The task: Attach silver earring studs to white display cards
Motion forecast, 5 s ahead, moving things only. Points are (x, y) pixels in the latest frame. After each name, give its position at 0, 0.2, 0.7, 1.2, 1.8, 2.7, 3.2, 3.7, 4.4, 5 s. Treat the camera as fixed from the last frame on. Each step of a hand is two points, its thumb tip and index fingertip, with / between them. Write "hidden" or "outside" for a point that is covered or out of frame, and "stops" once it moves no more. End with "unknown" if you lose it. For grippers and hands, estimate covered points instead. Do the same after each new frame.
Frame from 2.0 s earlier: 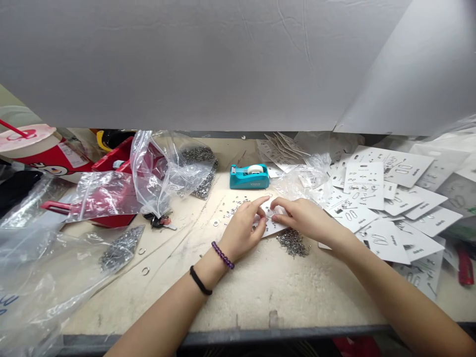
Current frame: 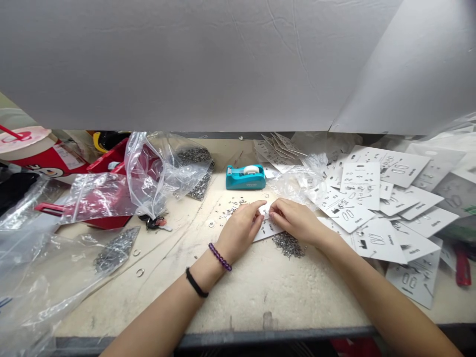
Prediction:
white earring display card: (266, 222) (266, 222) (266, 223) (265, 223) (264, 223) (267, 222) (264, 226) (263, 215) (258, 241) (258, 241)
left hand: (262, 217)/(267, 203) (260, 219)/(266, 205) (260, 218)/(266, 213) (261, 219)/(257, 221) (261, 220)/(259, 228) (261, 221)/(260, 227) (261, 222)/(257, 211) (263, 223)/(259, 213) (231, 168)/(233, 167) (232, 166)/(224, 168)
right hand: (272, 212)/(274, 218) (273, 213)/(274, 218) (272, 214)/(275, 220) (272, 214)/(274, 220) (272, 215)/(278, 222) (275, 221)/(279, 223) (273, 210)/(274, 209) (265, 218)/(268, 214) (257, 191)/(256, 168) (250, 186)/(248, 164)

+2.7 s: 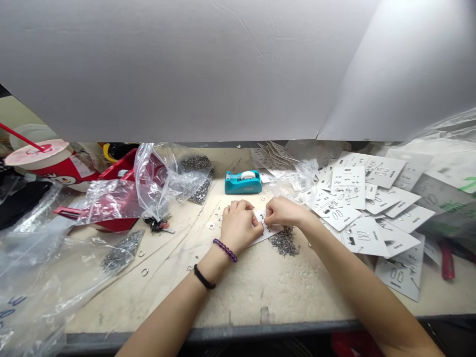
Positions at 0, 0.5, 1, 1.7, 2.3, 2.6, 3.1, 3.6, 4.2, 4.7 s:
white earring display card: (264, 224) (261, 228) (260, 217) (255, 241) (255, 241) (255, 241) (255, 241) (255, 241) (255, 241) (259, 231)
left hand: (258, 223)/(257, 228) (257, 223)/(254, 213) (259, 223)/(256, 215) (230, 174)/(231, 173) (231, 172)/(223, 175) (224, 175)/(219, 180) (223, 175)/(221, 179) (221, 164)/(222, 173) (246, 222)/(226, 230) (250, 250)/(242, 248)
right hand: (271, 222)/(274, 224) (269, 212)/(270, 211) (261, 219)/(264, 216) (253, 195)/(253, 173) (248, 190)/(245, 170) (248, 190)/(245, 170) (248, 190)/(245, 171) (246, 190)/(245, 168) (274, 213)/(274, 218) (274, 263)/(272, 267)

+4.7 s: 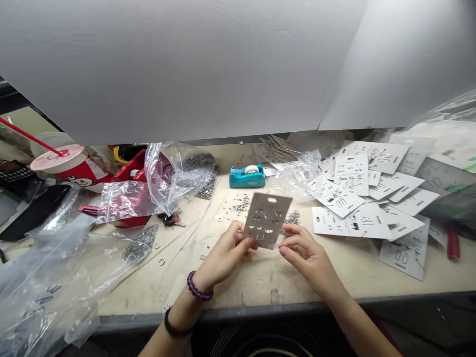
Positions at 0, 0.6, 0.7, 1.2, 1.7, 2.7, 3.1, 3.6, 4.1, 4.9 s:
white earring display card: (266, 220) (263, 187) (261, 187) (261, 189) (255, 189) (251, 196) (250, 195) (257, 193) (256, 194) (254, 190)
left hand: (257, 236)/(250, 236) (267, 207)/(259, 197) (265, 207)/(259, 199) (265, 207)/(257, 202) (262, 203)/(250, 199) (263, 209)/(259, 201) (264, 210)/(257, 196) (264, 207)/(260, 206) (254, 206)/(251, 195) (256, 212)/(249, 191)
right hand: (281, 247)/(279, 251) (270, 206)/(270, 211) (269, 207)/(270, 212) (267, 208)/(266, 215) (273, 202)/(278, 211) (267, 212)/(270, 222) (267, 212)/(270, 222) (270, 209)/(272, 218) (270, 211)/(270, 219) (264, 223)/(259, 214)

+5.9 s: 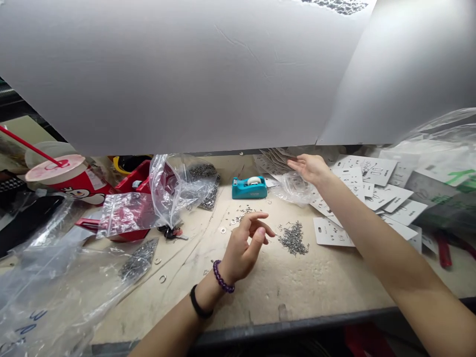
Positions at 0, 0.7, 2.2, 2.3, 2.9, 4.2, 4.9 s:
white earring display card: (327, 208) (344, 208) (267, 268) (267, 268) (267, 268) (268, 265) (261, 218)
left hand: (264, 230)/(267, 219) (268, 240)/(278, 235) (244, 182)/(236, 183) (244, 182)/(238, 183) (228, 184)/(223, 184) (237, 256)/(252, 243) (256, 232)/(259, 228)
right hand: (298, 157)/(299, 151) (327, 213)/(332, 189) (253, 194)/(254, 168) (254, 194)/(254, 169) (255, 194)/(255, 169) (298, 257)/(296, 260) (285, 214)/(286, 215)

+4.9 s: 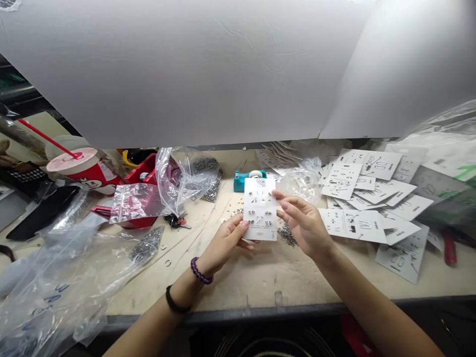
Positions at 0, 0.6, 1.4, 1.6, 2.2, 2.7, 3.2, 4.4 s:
white earring display card: (260, 209) (262, 212) (251, 205) (257, 205) (262, 221) (258, 231) (260, 230) (259, 207)
left hand: (254, 221)/(258, 219) (263, 208)/(257, 195) (249, 204)/(246, 193) (240, 200)/(230, 189) (261, 228)/(258, 207) (257, 218)/(256, 222) (255, 218)/(254, 224) (256, 224)/(247, 184)
right hand: (282, 204)/(283, 206) (284, 202)/(281, 202) (276, 213)/(274, 215) (282, 208)/(281, 211) (276, 216)/(277, 220) (267, 225)/(267, 220) (267, 222)/(262, 218) unknown

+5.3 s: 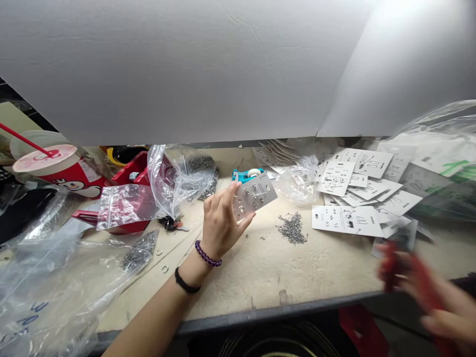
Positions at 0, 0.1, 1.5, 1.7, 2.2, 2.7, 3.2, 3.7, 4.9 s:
white earring display card: (254, 195) (255, 195) (256, 201) (251, 200) (250, 199) (261, 211) (254, 203) (245, 194) (243, 192)
red-handled pliers: hidden (341, 260) (361, 243) (351, 254) (328, 254) (323, 251) stops
piece of clear tape: hidden hidden hidden hidden hidden (241, 179) (260, 165) hidden hidden
left hand: (251, 211)/(237, 182) (252, 212)/(240, 184) (262, 221)/(235, 178) (260, 213)/(232, 184) (248, 205)/(241, 189) (253, 214)/(246, 188) (249, 210)/(239, 184) (244, 201)/(241, 186) (252, 207)/(236, 191)

